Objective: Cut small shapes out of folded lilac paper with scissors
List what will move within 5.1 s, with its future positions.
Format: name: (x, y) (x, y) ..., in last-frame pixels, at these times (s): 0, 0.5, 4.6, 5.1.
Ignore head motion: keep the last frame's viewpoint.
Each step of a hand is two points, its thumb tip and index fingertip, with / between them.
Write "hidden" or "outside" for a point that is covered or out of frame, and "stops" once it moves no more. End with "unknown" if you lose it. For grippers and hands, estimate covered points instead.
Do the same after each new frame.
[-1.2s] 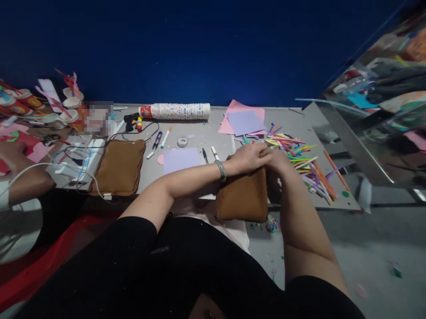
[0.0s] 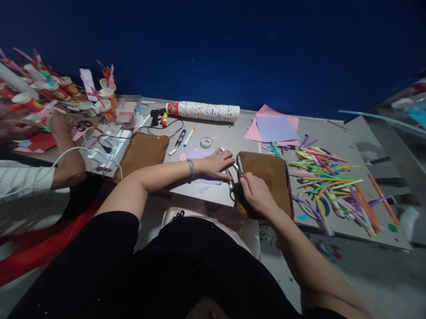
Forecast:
black-handled scissors: (240, 175) (235, 177) (229, 179) (229, 179)
tall stack of paper cups: (203, 112) (203, 112) (405, 56) (338, 95)
white marker: (232, 162) (220, 161) stops
black and clear pen: (231, 187) (218, 178) (219, 172) (219, 172)
left hand: (231, 180)/(233, 165) (224, 180)/(225, 169) (202, 141)/(207, 141) (202, 142)/(207, 142)
right hand: (241, 178)/(244, 185) (237, 174)/(238, 179) (332, 103)/(353, 88) unknown

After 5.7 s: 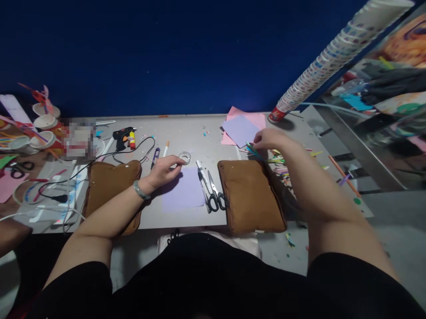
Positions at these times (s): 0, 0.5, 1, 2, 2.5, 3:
white pen with orange cap: (166, 149) (166, 149) (166, 149) (156, 137) (149, 130) hidden
bunch of teal paper strips: (253, 149) (261, 146) hidden hidden hidden hidden
left hand: (179, 165)/(185, 164) (181, 167)/(186, 166) (137, 145)/(138, 142) (169, 154)/(166, 144) (146, 139)/(147, 135) (158, 159)/(155, 150)
right hand: (255, 144)/(257, 143) (259, 146)/(263, 144) (257, 150)/(266, 141) (213, 177)/(210, 178) (215, 174)/(205, 165) (206, 197)/(211, 189)

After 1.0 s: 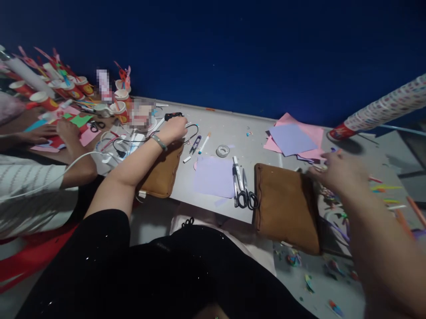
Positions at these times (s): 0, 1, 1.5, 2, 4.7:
purple utility knife: (195, 145) (195, 145) (195, 145) (198, 139) (206, 147)
white pen with orange cap: (204, 143) (200, 127) (198, 118) hidden (211, 142)
pink paper circle: (195, 165) (195, 165) (195, 165) (195, 165) (222, 154)
left hand: (184, 129)/(185, 127) (209, 144)/(208, 134) (194, 125)/(194, 122) (197, 146)/(196, 138) (215, 157)/(218, 152)
right hand: (306, 164)/(321, 157) (248, 176)/(244, 177) (253, 173)/(244, 163) (237, 193)/(243, 188) unknown

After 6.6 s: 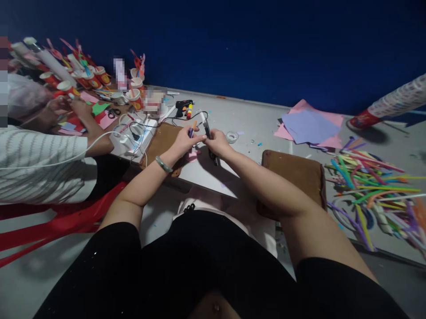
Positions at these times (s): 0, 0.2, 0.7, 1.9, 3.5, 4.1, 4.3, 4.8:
black-handled scissors: (212, 149) (234, 141) (216, 155) (190, 155) (177, 163) (183, 179) (175, 188) (167, 207)
white marker: (204, 122) (223, 124) (208, 129) (198, 137) (182, 148) (189, 161) (182, 170) (173, 188)
black and clear pen: (208, 136) (228, 131) hidden (201, 160) (192, 171) (198, 184) (192, 197) (184, 219)
purple utility knife: (191, 132) (200, 133) (201, 134) hidden hidden hidden hidden hidden
white pen with orange cap: (194, 128) (203, 128) (203, 128) hidden hidden hidden hidden hidden
white tape roll: (232, 137) (226, 137) (209, 136) (198, 141) (188, 146) (193, 160) (188, 169) (180, 187)
left hand: (204, 136)/(198, 131) (206, 140)/(205, 136) (219, 137)/(214, 132) (201, 137)/(207, 135) (184, 143)/(193, 144) (191, 159)/(200, 152) (183, 168)/(195, 159) (176, 188)/(187, 178)
right hand: (205, 137)/(207, 137) (225, 139)/(226, 138) (206, 145)/(208, 142) (212, 122)/(214, 113) (216, 146)/(206, 147) (223, 141)/(218, 134) (214, 155)/(209, 145) (225, 182)/(225, 174)

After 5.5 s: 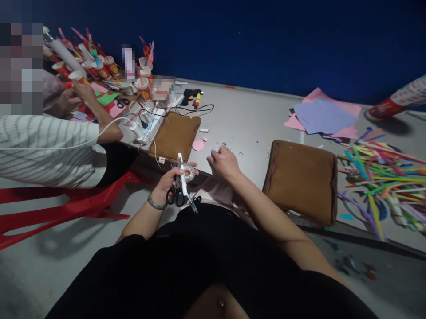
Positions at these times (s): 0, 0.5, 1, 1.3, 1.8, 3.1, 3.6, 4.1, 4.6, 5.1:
brown padded pouch: (302, 181) (302, 181) (302, 181) (302, 181) (302, 181) (308, 176) (307, 120) (258, 149) (260, 151) (295, 168)
black-handled scissors: (176, 191) (169, 194) (165, 194) (166, 192) (162, 200) (207, 188) (222, 161) (232, 153) (238, 146) (256, 156)
white marker: (182, 174) (175, 175) (171, 177) (172, 175) (167, 179) (220, 172) (233, 143) (242, 136) (249, 131) (270, 142)
black and clear pen: (192, 203) (185, 206) (183, 206) (184, 204) (181, 213) (226, 206) (245, 176) (248, 163) (250, 154) (266, 166)
white tape roll: (188, 173) (181, 174) (177, 176) (178, 173) (176, 178) (227, 173) (240, 143) hidden hidden hidden
left hand: (184, 173)/(195, 165) (176, 174)/(188, 165) (173, 175)/(186, 167) (174, 173)/(186, 165) (168, 178)/(183, 159) (220, 169)/(230, 166) (230, 143)/(238, 139) unknown
right hand: (210, 156)/(212, 155) (218, 132)/(219, 123) (215, 136)/(209, 133) (221, 141)/(217, 133) (178, 185)/(169, 173) (289, 203)/(290, 181) (309, 124)/(303, 115) (279, 148)/(274, 139) (288, 156)/(294, 149) (323, 168)/(320, 159)

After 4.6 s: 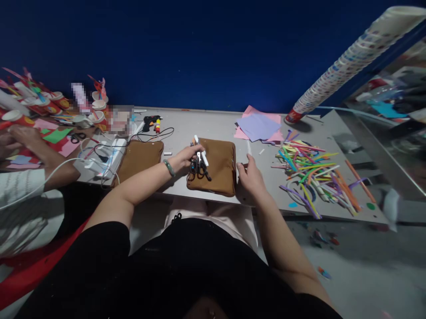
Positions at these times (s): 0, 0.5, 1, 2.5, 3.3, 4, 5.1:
brown padded pouch: (214, 167) (244, 175) (252, 172) stops
black-handled scissors: (196, 166) (211, 172) (196, 163) (203, 162) stops
white marker: (201, 152) (219, 158) (204, 145) (207, 150) stops
black and clear pen: (206, 172) (219, 180) hidden (187, 161) stops
white pen with orange cap: hidden hidden (197, 140) (190, 153) stops
purple paper strip: (293, 195) hidden hidden (275, 174) (285, 196) (278, 201) (258, 186)
yellow paper strip: hidden hidden hidden (323, 195) (318, 182) outside outside
left hand: (205, 150)/(199, 151) (222, 159)/(216, 159) (198, 151)/(193, 134) (288, 175)/(287, 179) (286, 195)/(281, 199) (291, 198)/(280, 207) (253, 187)/(252, 189)
right hand: (239, 164)/(244, 156) (266, 169)/(263, 161) (272, 180)/(270, 173) (316, 182)/(310, 195) (301, 180)/(298, 186) (402, 192)/(376, 204) outside/(388, 221)

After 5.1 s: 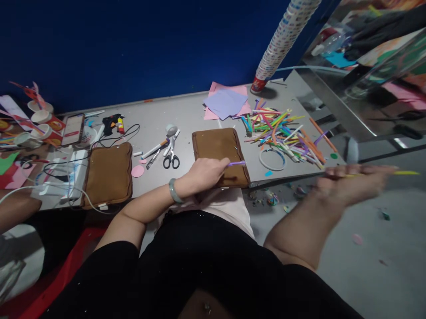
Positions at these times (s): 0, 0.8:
yellow paper strip: (401, 173) (271, 157)
left hand: (227, 167)/(228, 169) (242, 167)/(244, 168)
right hand: (379, 162)/(346, 168) (248, 162)/(252, 169)

